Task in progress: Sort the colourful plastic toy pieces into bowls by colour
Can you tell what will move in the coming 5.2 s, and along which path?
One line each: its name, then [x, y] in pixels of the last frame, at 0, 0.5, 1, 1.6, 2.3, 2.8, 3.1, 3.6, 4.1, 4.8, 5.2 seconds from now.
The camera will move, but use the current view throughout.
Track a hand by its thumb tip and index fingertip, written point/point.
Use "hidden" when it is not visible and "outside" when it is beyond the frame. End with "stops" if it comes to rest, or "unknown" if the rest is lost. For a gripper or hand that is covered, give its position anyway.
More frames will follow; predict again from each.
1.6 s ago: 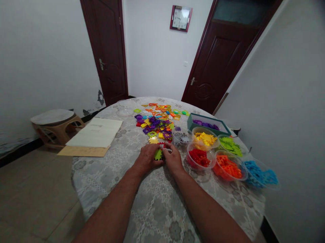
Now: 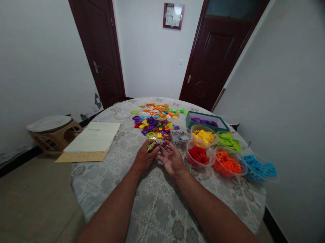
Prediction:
lime green square toy piece: [151, 146] [142, 141] [145, 143] [149, 145] [149, 146] [147, 144] [150, 144] [152, 144] [153, 145] stops
red gear toy piece: hidden [160, 145] [166, 141] [166, 143] [166, 142] [186, 133] [203, 143] hidden hidden hidden hidden
grey gear toy piece: hidden hidden hidden [160, 150] [159, 148] [158, 147] [161, 146] [162, 147] [168, 151] [178, 137] hidden
flat red toy piece: hidden [147, 155] [152, 154] [154, 159] [153, 160] [152, 156] [154, 157] [156, 159] [157, 160] [158, 162] [159, 159]
purple toy block: hidden hidden [148, 159] [148, 161] [148, 162] [147, 159] [149, 159] [151, 160] [151, 161] stops
left hand: [158, 147]/[156, 143] [150, 139]/[150, 141] [155, 142]/[157, 146] [159, 148]/[157, 150] [159, 149]/[158, 149] [156, 145]/[153, 149] [159, 147]/[156, 150] [161, 149]/[158, 152] [161, 149]/[159, 152] [164, 151]/[166, 156] [161, 147]/[165, 154]
right hand: [170, 143]/[167, 142] [162, 148]/[165, 146] [166, 146]/[167, 143] [167, 144]/[171, 140] [169, 147]/[167, 138] [191, 138]/[189, 126] [207, 140]/[204, 136] [206, 138]/[201, 135] [168, 154]/[164, 150] [185, 143]/[180, 138] [164, 156]/[161, 144]

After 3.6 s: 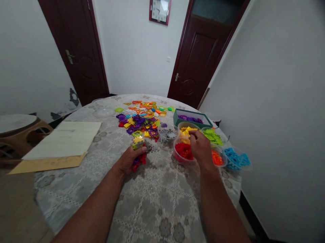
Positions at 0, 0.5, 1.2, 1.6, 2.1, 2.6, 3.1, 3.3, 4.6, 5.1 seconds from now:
grey gear toy piece: [149, 146] [155, 150] [165, 136] hidden hidden hidden hidden hidden hidden hidden
grey gear toy piece: hidden [148, 148] [151, 151] [153, 150] [160, 145] [175, 126] hidden hidden hidden hidden
flat red toy piece: [142, 159] [143, 161] [145, 163] [145, 160] [150, 152] [149, 151] [149, 149] [151, 149] [139, 162] [179, 140]
purple toy block: [137, 161] [137, 163] [139, 164] [139, 164] [139, 165] [140, 161] [139, 161] [141, 162] [137, 154] [140, 157]
left hand: [148, 149]/[144, 152] [147, 149]/[146, 152] [151, 151]/[153, 155] [147, 146]/[152, 154] [152, 152]/[149, 156] [150, 151]/[149, 153] [150, 150]/[149, 151] [153, 150]/[150, 154] [132, 136]/[145, 142] [135, 137]/[147, 143]
right hand: [192, 135]/[188, 132] [155, 154]/[151, 150] [172, 141]/[167, 137] [151, 156]/[148, 144] [154, 148]/[156, 143] [179, 125]/[177, 124] [155, 150]/[153, 142] [154, 158]/[150, 149] [140, 170]/[139, 164] [184, 144]/[181, 140]

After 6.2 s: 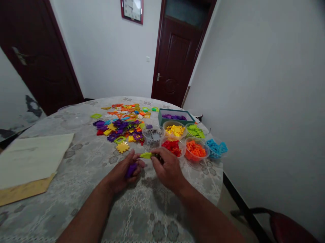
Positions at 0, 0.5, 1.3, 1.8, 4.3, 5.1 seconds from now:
lime green square toy piece: [147, 155] [195, 127] hidden hidden hidden hidden
purple toy block: [132, 169] [138, 161] [143, 165] [169, 122] hidden hidden
left hand: [136, 151]/[143, 159] [139, 165]/[143, 152] [142, 166]/[144, 162] [138, 157]/[137, 158] [121, 134]/[118, 131] [125, 152]/[124, 145]
right hand: [153, 158]/[149, 155] [200, 130]/[196, 127] [150, 171]/[145, 163] [172, 123]/[171, 123] [136, 183]/[127, 184] [138, 182]/[132, 180]

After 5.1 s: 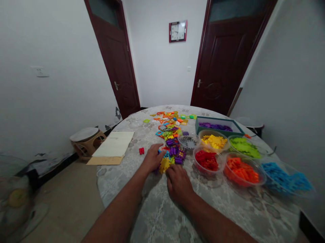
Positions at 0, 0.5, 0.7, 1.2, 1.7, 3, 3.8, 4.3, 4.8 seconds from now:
yellow square toy piece: [165, 165] [165, 165] [165, 165] [168, 159] [174, 156] [161, 159] [162, 158] [160, 155] hidden
blue gear toy piece: hidden hidden hidden hidden hidden hidden [180, 153] [213, 154] [299, 166]
purple arched toy piece: hidden [155, 166] [158, 167] [161, 170] [166, 173] [156, 185] stops
left hand: [163, 150]/[163, 145] [153, 149]/[150, 146] [156, 151]/[156, 149] [161, 152]/[160, 150] [172, 151]/[173, 156] [165, 159]/[168, 155] [166, 158]/[169, 153] [166, 157]/[165, 150] unknown
right hand: [171, 179]/[167, 175] [168, 178]/[168, 174] [164, 178]/[167, 173] [163, 175]/[168, 169] [170, 173]/[169, 167] [179, 163]/[179, 153] [184, 157]/[184, 160] [223, 159]/[221, 159] [316, 170]/[311, 172]

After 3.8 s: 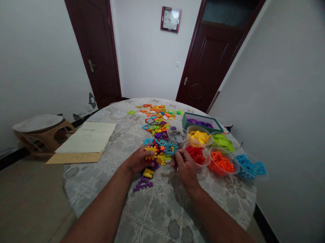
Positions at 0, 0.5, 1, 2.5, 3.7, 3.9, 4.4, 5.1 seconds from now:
blue gear toy piece: [172, 148] [204, 149] [261, 157] hidden hidden hidden hidden hidden
small yellow toy piece: [161, 160] [161, 160] [161, 160] [161, 160] [161, 160] [161, 160] [167, 158] [193, 135]
right hand: [176, 152]/[174, 155] [214, 154]/[211, 154] [271, 160]/[267, 161] [169, 157]/[166, 150] [229, 155]/[225, 147] [221, 159]/[215, 151] [170, 158]/[167, 151] [189, 133]/[187, 127]

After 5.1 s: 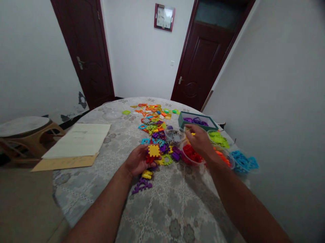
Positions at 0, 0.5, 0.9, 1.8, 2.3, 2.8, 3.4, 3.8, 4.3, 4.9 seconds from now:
yellow square toy piece: [154, 151] [162, 148] [194, 126] hidden hidden hidden hidden hidden hidden hidden
purple toy block: hidden [158, 154] [158, 153] [160, 153] [173, 151] [207, 116] hidden hidden hidden hidden
orange lattice toy piece: hidden hidden [156, 148] [153, 150] [156, 151] [157, 149] [157, 150] [161, 152] [219, 151] hidden
small red toy block: [150, 159] [152, 160] [151, 159] [150, 162] [150, 161] [150, 160] [152, 161] [153, 159] [155, 156] [157, 156]
left hand: [151, 146]/[157, 148] [158, 153]/[161, 148] [159, 152]/[160, 146] [160, 155]/[161, 147] [159, 155]/[160, 146] [160, 153]/[157, 147] [159, 156]/[160, 148] [161, 159]/[163, 151] [157, 162]/[162, 146] [160, 158]/[163, 143]
right hand: [187, 132]/[185, 127] [167, 152]/[162, 149] [200, 128]/[197, 126] [161, 161]/[159, 149] [177, 155]/[173, 150] [207, 118]/[206, 116] [179, 140]/[176, 134] [170, 152]/[166, 148] [223, 149]/[224, 149] [161, 167]/[157, 156]

